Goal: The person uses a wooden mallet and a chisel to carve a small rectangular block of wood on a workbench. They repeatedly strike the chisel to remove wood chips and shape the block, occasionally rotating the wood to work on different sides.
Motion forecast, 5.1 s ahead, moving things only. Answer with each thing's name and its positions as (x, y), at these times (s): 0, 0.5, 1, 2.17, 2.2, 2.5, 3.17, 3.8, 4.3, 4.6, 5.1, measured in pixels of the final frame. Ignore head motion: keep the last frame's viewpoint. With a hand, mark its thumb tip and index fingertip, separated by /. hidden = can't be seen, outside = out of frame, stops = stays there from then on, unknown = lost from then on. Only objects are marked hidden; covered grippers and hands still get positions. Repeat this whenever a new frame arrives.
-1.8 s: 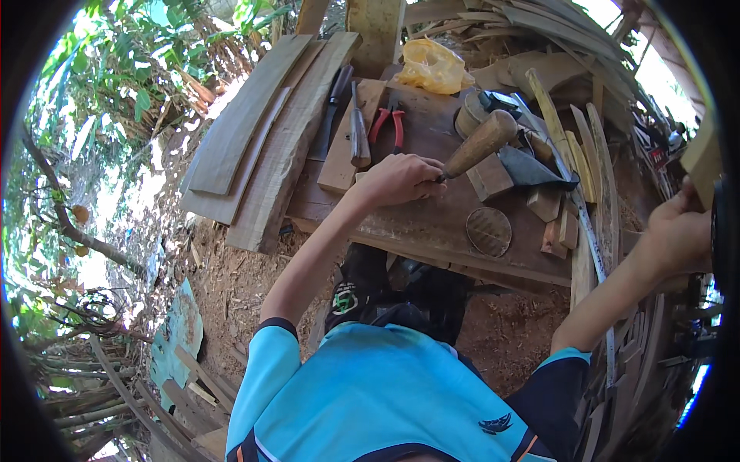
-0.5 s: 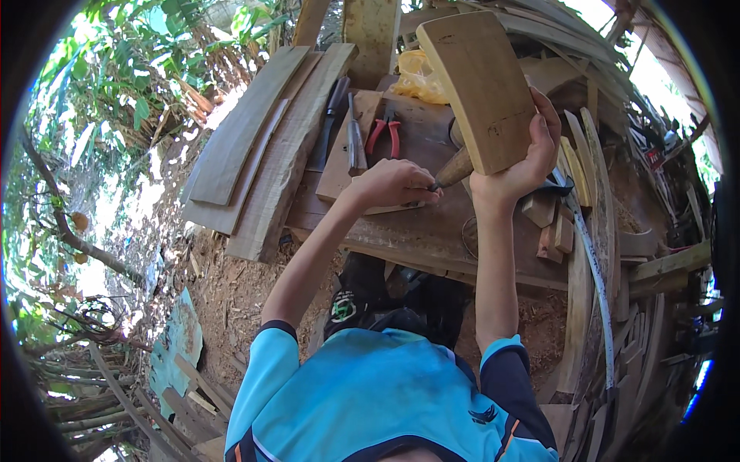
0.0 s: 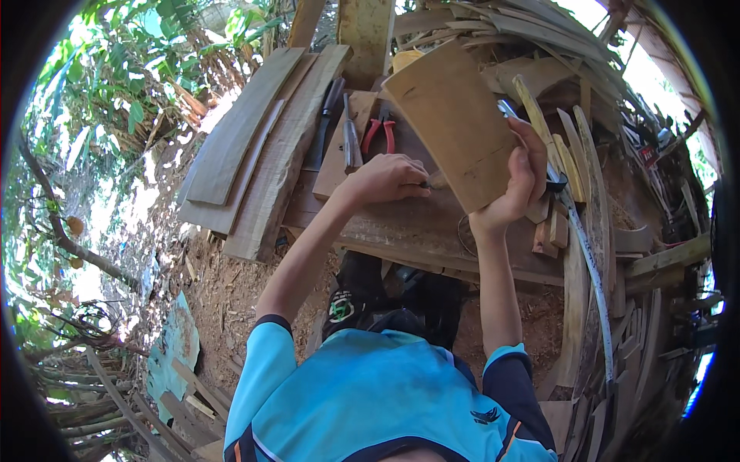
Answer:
large wooden-handled chisel: (439, 180) (440, 173) (445, 170) (464, 149) (464, 144) (451, 141) (521, 181) (510, 227) (493, 213) (496, 212) (517, 228)
wooden mallet block: (454, 125) (442, 93) (443, 104) (505, 167) (502, 167) (488, 162) stops
small wood block with carved hole: (385, 189) (385, 189) (385, 189) (385, 189) (385, 189) (417, 218) (414, 218) (418, 208) (410, 203) (408, 202) (412, 192)
left hand: (429, 194)/(424, 185) (424, 191)/(418, 181) (420, 188)/(419, 178) (423, 184)/(424, 176) (424, 182)/(425, 174) (434, 198)/(429, 190) (422, 210)/(417, 199) (402, 245)/(389, 190) stops
right hand: (526, 150)/(514, 114) (516, 133)/(504, 100) (518, 133)/(510, 102) (522, 169)/(527, 157) (516, 171)/(526, 159) (463, 115)/(476, 104) (514, 146)/(520, 151) (529, 199)/(535, 198) (500, 183)/(518, 190) (508, 184)/(522, 190) (508, 192)/(527, 199)

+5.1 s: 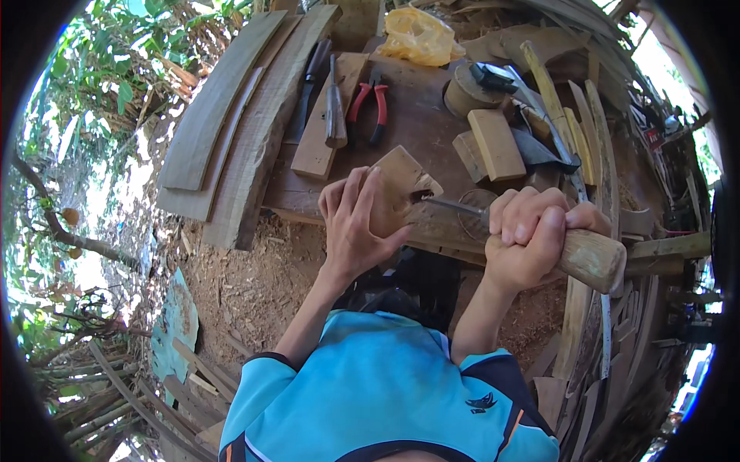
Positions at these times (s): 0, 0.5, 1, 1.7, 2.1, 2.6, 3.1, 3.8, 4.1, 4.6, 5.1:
large wooden-handled chisel: (530, 231) (482, 255) (500, 201) (464, 144) (485, 160) (482, 193) (489, 213) (483, 164) (470, 149) (448, 126) (362, 154)
small wood block with carved hole: (400, 188) (379, 190) (387, 199) (388, 200) (398, 200) (398, 205) (390, 193) (400, 210) (396, 222) (397, 217) (401, 222)
left hand: (400, 229)/(378, 171) (391, 220)/(364, 179) (392, 232)/(371, 190) (397, 234)/(377, 185) (404, 237)/(393, 193) (404, 243)/(394, 201) (400, 228)/(385, 189) (403, 226)/(391, 198) (412, 204)/(417, 181) (412, 208)/(409, 175) (409, 214)/(394, 174)
right hand: (522, 185)/(545, 196) (506, 254)/(510, 262) (496, 165)/(527, 144) (460, 93)/(478, 93) (468, 107)/(499, 100) (484, 163)/(508, 161) (501, 188)/(530, 194) (469, 135)/(482, 134) (456, 115)/(473, 112) (422, 99)/(434, 86) (337, 165)/(337, 141)

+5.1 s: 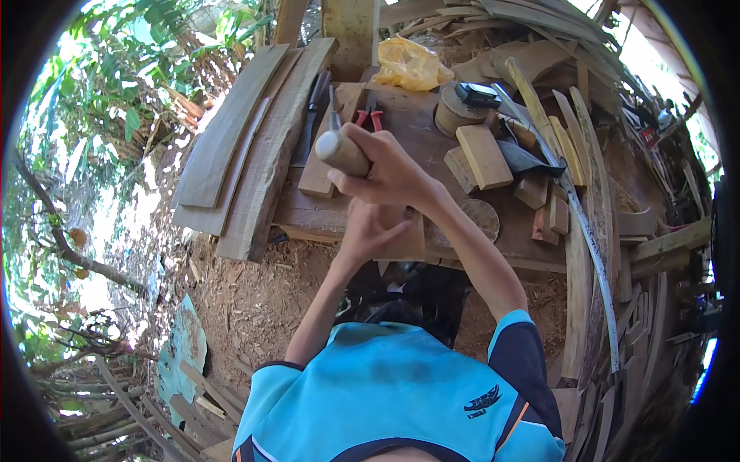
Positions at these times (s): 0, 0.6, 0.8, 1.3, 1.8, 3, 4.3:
large wooden-handled chisel: (361, 165) (338, 181) (358, 159) (425, 144) (456, 154) (448, 155) (451, 142)
wooden mallet block: (483, 156) (483, 156) (483, 156) (481, 154) (486, 154) (562, 114) (522, 95)
left hand: (407, 224)/(392, 188) (340, 179)/(345, 167) (371, 155)/(375, 149) (458, 146)/(443, 148) (488, 169)/(473, 160) (478, 161)/(466, 169) (467, 150)/(459, 144)
right hand: (340, 175)/(339, 155) (475, 187)/(489, 150) (472, 190)/(487, 151) (471, 191)/(487, 151) (475, 182)/(489, 151) (625, 160)/(653, 122) (587, 124)/(611, 97)

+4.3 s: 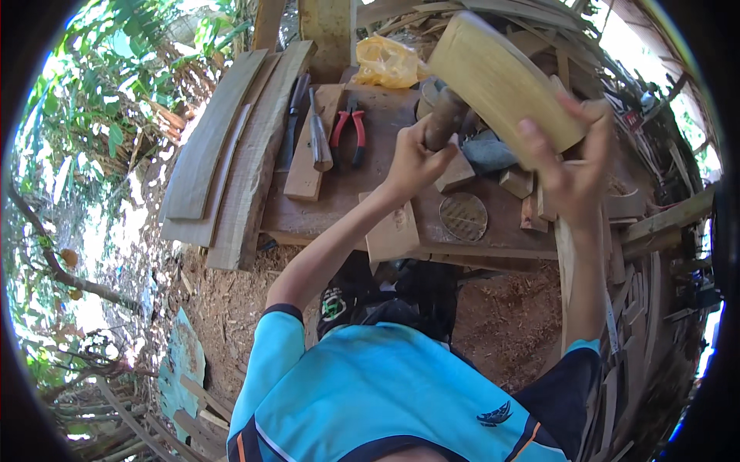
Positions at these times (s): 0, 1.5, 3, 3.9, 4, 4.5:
large wooden-handled chisel: (436, 139) (427, 128) (455, 151) (401, 122) (405, 128) (399, 121)
wooden mallet block: (505, 88) (470, 160) (532, 110) (484, 211) (479, 216) (440, 233)
left hand: (452, 145)/(444, 140) (455, 132)/(442, 135) (474, 172)/(463, 166) (427, 117)/(416, 124) (434, 126)/(423, 132) (427, 120)/(417, 127)
right hand: (573, 114)/(596, 86) (477, 170)/(495, 165) (619, 141)/(641, 124) (499, 231)/(512, 215) (492, 234)/(505, 219) (445, 253)/(465, 234)

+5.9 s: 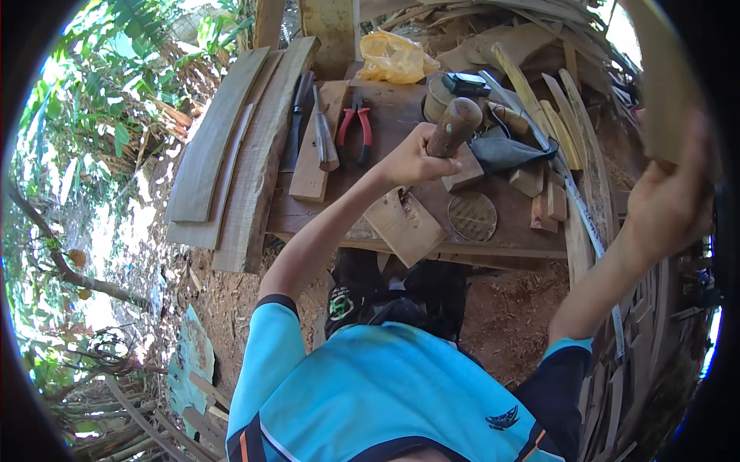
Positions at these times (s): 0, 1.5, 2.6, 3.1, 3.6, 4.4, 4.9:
large wooden-handled chisel: (437, 148) (394, 146) (416, 146) (426, 147) (419, 153) (422, 122) (468, 250)
wooden mallet block: (671, 81) (472, 217) (527, 66) (484, 141) (476, 146) stops
left hand: (455, 170)/(447, 162) (422, 149)/(403, 150) (444, 156)/(426, 157) (447, 157)/(434, 158) (435, 200)/(413, 146) (428, 259)/(384, 196) (429, 260)/(382, 197)
right hand: (661, 122)/(666, 98) (479, 245)/(496, 228) (579, 110)/(604, 65) (498, 142)/(507, 128) (402, 118)/(407, 113) (422, 55)/(422, 56) (485, 289)/(510, 267)

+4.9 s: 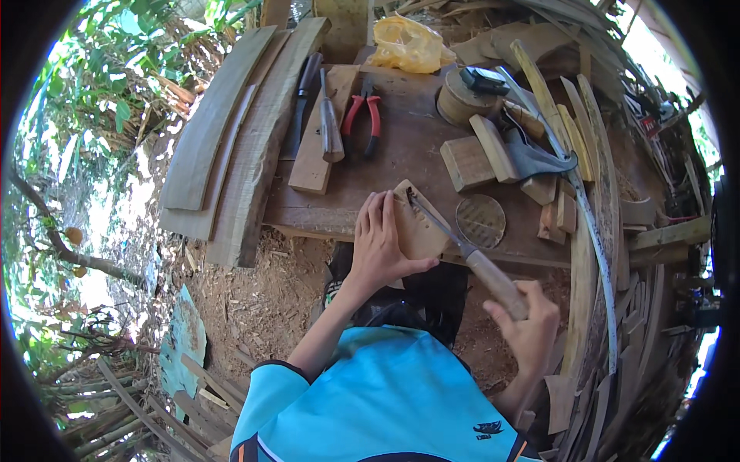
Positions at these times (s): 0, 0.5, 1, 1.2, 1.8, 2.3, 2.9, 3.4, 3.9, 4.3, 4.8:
large wooden-handled chisel: (475, 259) (461, 259) (464, 270) (463, 264) (538, 286) (517, 266) (474, 282) (472, 277) (452, 275) (488, 279) (459, 253)
small wood block with carved hole: (415, 223) (417, 224) (413, 219) (414, 218) (403, 218) (383, 257) (376, 252) stops
left hand: (433, 262)/(388, 192) (427, 267)/(386, 194) (422, 262)/(382, 193) (415, 261)/(395, 209) (424, 261)/(423, 241) (384, 276)/(379, 269) (371, 267)/(370, 265) (377, 266)/(376, 263) (382, 268)/(379, 264) (393, 272)/(385, 264) (385, 268)/(379, 264)
right hand: (489, 301)/(516, 281) (487, 299)/(505, 293) (490, 325)/(514, 322) (473, 325)/(518, 290) (553, 374)/(591, 321) (586, 275)/(596, 264) (516, 417)/(554, 323) (485, 330)/(523, 315) (445, 280)/(465, 274) (464, 278)/(499, 272) (444, 262)/(470, 259)

